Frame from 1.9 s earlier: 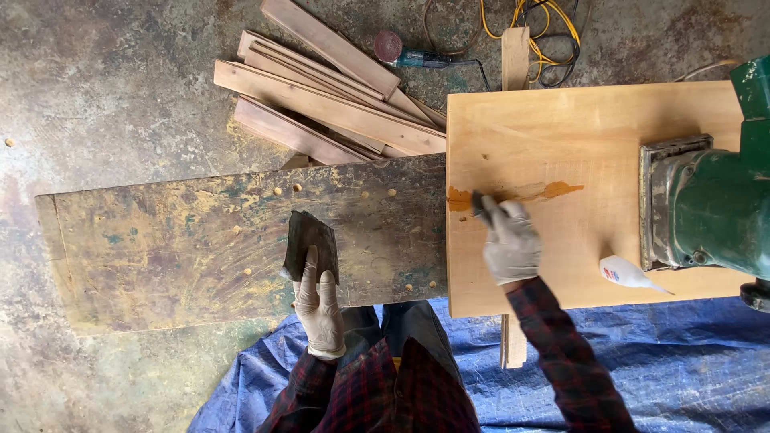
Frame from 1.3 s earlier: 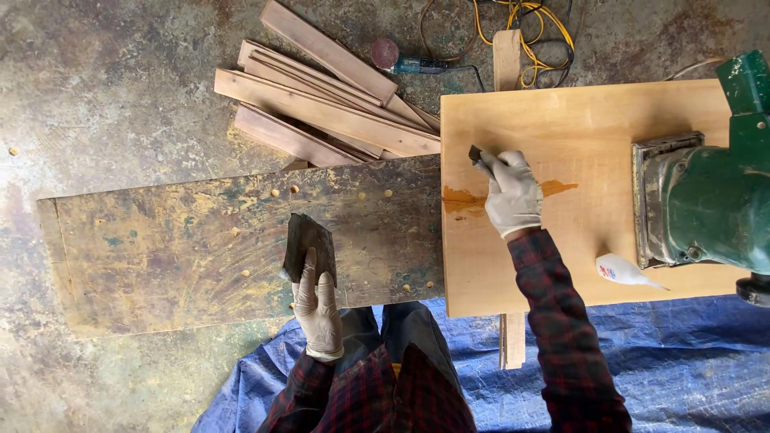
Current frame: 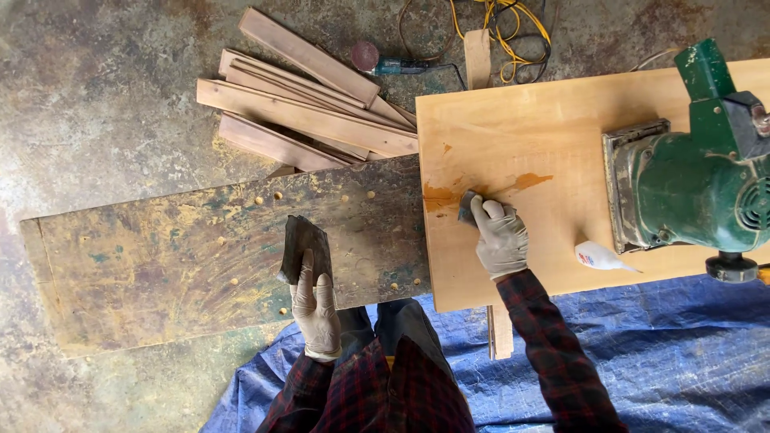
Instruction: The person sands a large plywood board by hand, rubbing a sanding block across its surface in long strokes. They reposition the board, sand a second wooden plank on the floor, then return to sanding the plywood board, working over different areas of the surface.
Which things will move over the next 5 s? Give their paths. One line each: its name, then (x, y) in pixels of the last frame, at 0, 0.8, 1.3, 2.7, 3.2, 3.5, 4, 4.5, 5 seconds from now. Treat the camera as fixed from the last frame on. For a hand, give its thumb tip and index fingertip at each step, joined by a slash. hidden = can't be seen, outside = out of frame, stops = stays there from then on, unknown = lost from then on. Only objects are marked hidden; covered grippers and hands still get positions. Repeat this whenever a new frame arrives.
small scraper with blue patch: (469, 207) (528, 178) (505, 179) (469, 185) (530, 213) (531, 182) (507, 201) (539, 202) (472, 201)
right hand: (490, 220)/(481, 195) (533, 201)/(529, 172) (517, 201)/(510, 173) (486, 198)/(476, 179) (535, 214)/(533, 204) (539, 197)/(538, 185) (522, 214)/(511, 201) (541, 211)/(543, 194) (469, 211)/(467, 206)

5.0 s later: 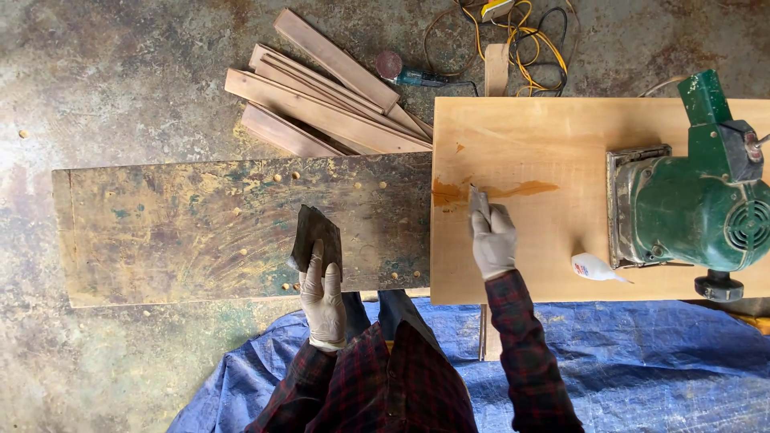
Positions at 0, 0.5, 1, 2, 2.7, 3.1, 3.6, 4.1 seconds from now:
wide dark metal scraper plate: (316, 241) (314, 242) (310, 244) (324, 253) (214, 309) (225, 343) (243, 312) (226, 322)
small scraper with blue patch: (478, 201) (460, 206) (475, 211) (524, 192) (335, 170) (223, 200) (157, 225) (131, 245)
left hand: (332, 266)/(322, 243) (329, 267)/(319, 244) (327, 268)/(315, 245) (335, 275)/(325, 258) (212, 317)/(198, 310) (215, 345)/(213, 333) (233, 310)/(233, 296) (224, 324)/(219, 303)
right hand: (475, 210)/(473, 206) (469, 226)/(466, 197) (486, 225)/(481, 198) (536, 205)/(528, 191) (340, 183)/(336, 167) (230, 202)/(223, 197) (167, 220)/(147, 216) (139, 240)/(124, 238)

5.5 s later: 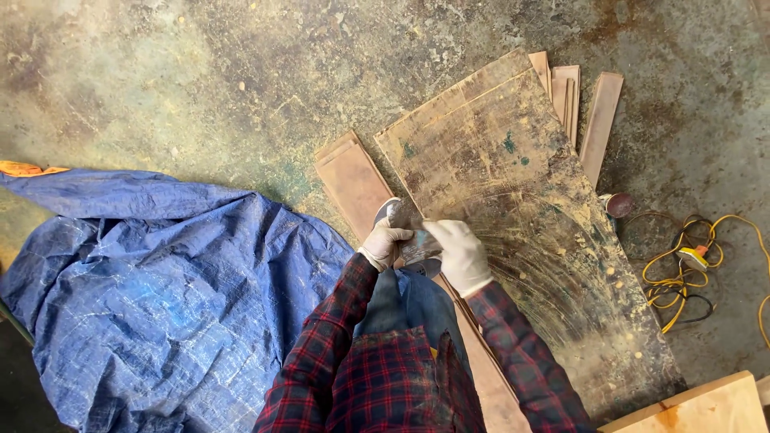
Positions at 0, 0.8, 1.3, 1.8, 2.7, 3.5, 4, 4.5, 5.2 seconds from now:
wide dark metal scraper plate: (413, 238) (417, 235) (396, 249) (724, 407) (720, 399) (605, 380) (605, 377) (602, 379) (596, 376)
small scraper with blue patch: (423, 238) (483, 179) (528, 282) outside outside (675, 421) (664, 418) (650, 401) (658, 417)
left hand: (410, 235)/(416, 217) (411, 239)/(417, 223) (389, 254)/(399, 231) (730, 399)/(757, 398) (723, 402)/(729, 391) (603, 384)/(613, 373) (603, 382)/(611, 369) (600, 382)/(609, 372) (594, 380)/(600, 370)
right hand: (443, 234)/(431, 222) (487, 192)/(488, 172) (529, 288)/(539, 275) outside outside (655, 429)/(691, 430) (647, 429)/(682, 431) (633, 411)/(670, 411) (642, 427)/(678, 428)

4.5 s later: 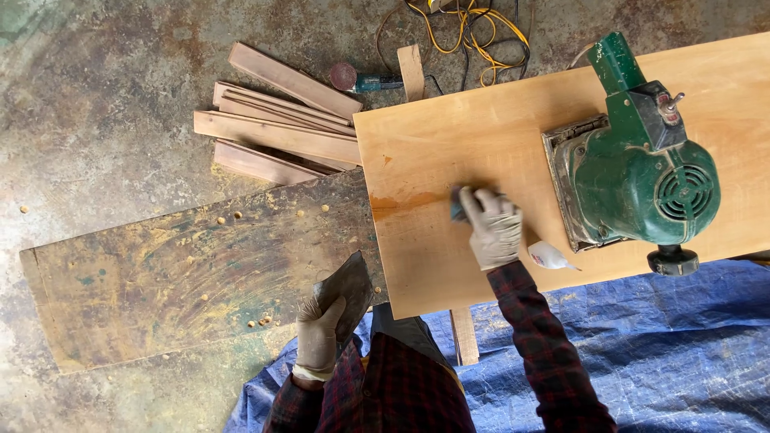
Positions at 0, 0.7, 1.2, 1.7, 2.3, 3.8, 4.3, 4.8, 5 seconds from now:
wide dark metal scraper plate: (344, 295) (342, 299) (342, 301) (341, 304) (340, 304) (346, 313) (325, 326) (300, 431) outside
small scraper with blue patch: (460, 203) (474, 203) (483, 203) (501, 200) (500, 197) (468, 224) (430, 165) (336, 219) (332, 261)
left hand: (341, 301)/(344, 284) (339, 305)/(342, 290) (338, 306)/(341, 291) (337, 309)/(341, 295) (339, 310)/(343, 295) (345, 318)/(349, 301) (327, 333)/(320, 311) outside/(295, 422) outside
right hand: (481, 216)/(466, 191) (494, 216)/(484, 189) (500, 218)/(493, 189) (514, 215)/(510, 185) (506, 208)/(508, 184) (477, 243)/(462, 213) (452, 177)/(431, 168) (332, 227)/(330, 216) (333, 265)/(335, 252)

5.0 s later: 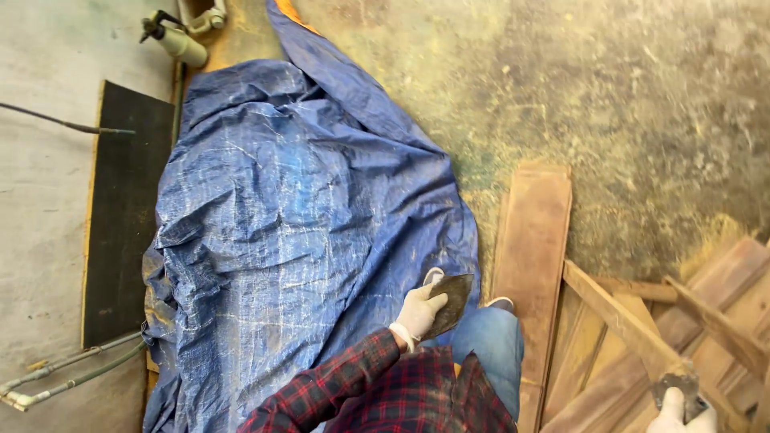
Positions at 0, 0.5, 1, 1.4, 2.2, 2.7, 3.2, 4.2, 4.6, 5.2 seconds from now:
wide dark metal scraper plate: (448, 304) (413, 273) (414, 233) (408, 239) (508, 311) (638, 385) (671, 307) (654, 378) (656, 392) (656, 427)
small scraper with blue patch: (676, 390) (539, 292) (497, 276) (496, 296) (509, 338) (604, 417) (618, 428) outside outside outside
left hand: (446, 298)/(454, 292) (410, 261)/(419, 255) (411, 227)/(420, 223) (403, 236)/(412, 228) (511, 303)/(515, 308) (648, 383)/(664, 384) (676, 307)/(684, 307) (656, 379)/(663, 383) (660, 392)/(663, 391) (659, 426)/(664, 428)
right hand: (673, 395)/(686, 400) (540, 291)/(547, 284) (497, 285)/(498, 274) (502, 301)/(502, 294) (511, 342)/(519, 345) (614, 420)/(613, 418) outside outside outside outside

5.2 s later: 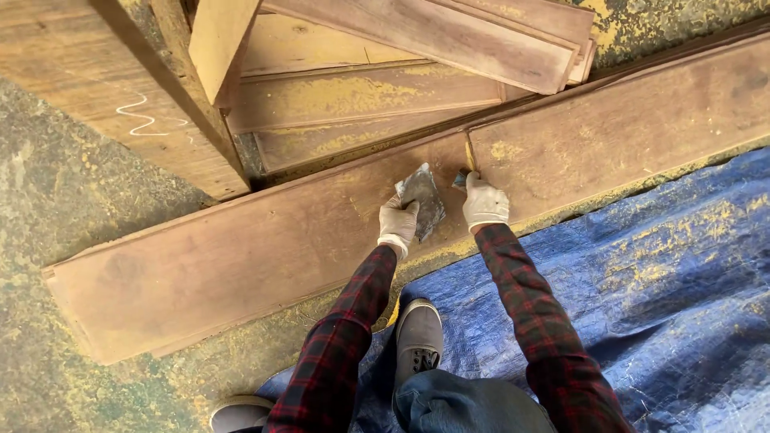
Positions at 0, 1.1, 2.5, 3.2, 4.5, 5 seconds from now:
wide dark metal scraper plate: (420, 201) (430, 203) (469, 266) (469, 263) (468, 269) (474, 269)
small scraper with blue patch: (462, 179) (453, 196) (450, 175) (451, 221) (463, 228) (442, 209)
left hand: (414, 201)/(414, 193) (421, 205)/(418, 202) (465, 275)/(463, 265) stops
right hand: (474, 192)/(472, 184) (459, 188)/(459, 189) (469, 177)/(449, 165) (461, 222)/(449, 215) (479, 225)/(462, 211) (465, 212)/(441, 200)

